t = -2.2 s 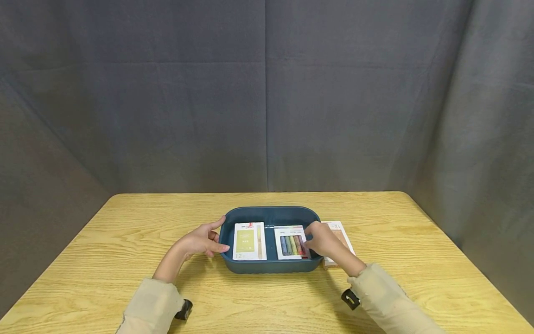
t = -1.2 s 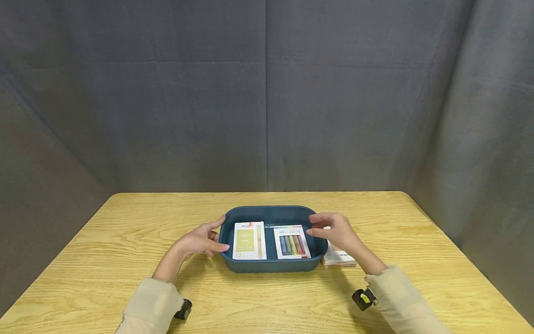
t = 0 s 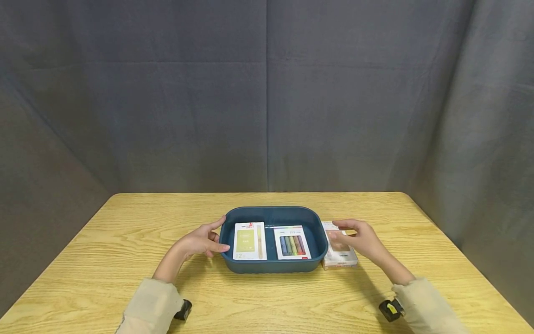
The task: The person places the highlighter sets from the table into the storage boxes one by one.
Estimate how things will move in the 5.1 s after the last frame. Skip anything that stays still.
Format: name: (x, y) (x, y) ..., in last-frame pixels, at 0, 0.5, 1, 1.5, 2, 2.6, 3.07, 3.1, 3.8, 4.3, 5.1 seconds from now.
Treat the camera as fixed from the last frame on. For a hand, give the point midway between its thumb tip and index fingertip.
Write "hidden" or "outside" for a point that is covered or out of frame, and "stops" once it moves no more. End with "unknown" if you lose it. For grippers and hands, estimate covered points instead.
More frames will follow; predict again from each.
right hand: (329, 225) (334, 230) (338, 235) (339, 243) (338, 245) (337, 241) (340, 235) (340, 235) (344, 228) (344, 228) (352, 221)

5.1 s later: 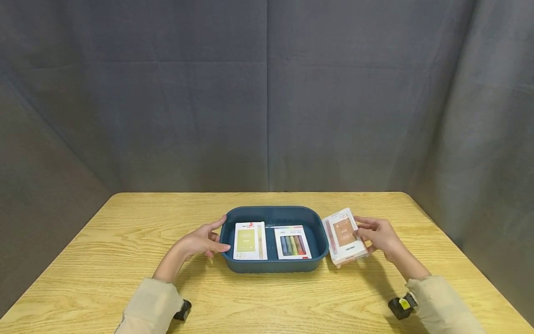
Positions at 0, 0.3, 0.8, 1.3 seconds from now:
white highlighter box with orange label: (345, 236) (346, 232) (348, 227) (349, 220)
right hand: (352, 221) (353, 218) (355, 211) (357, 207)

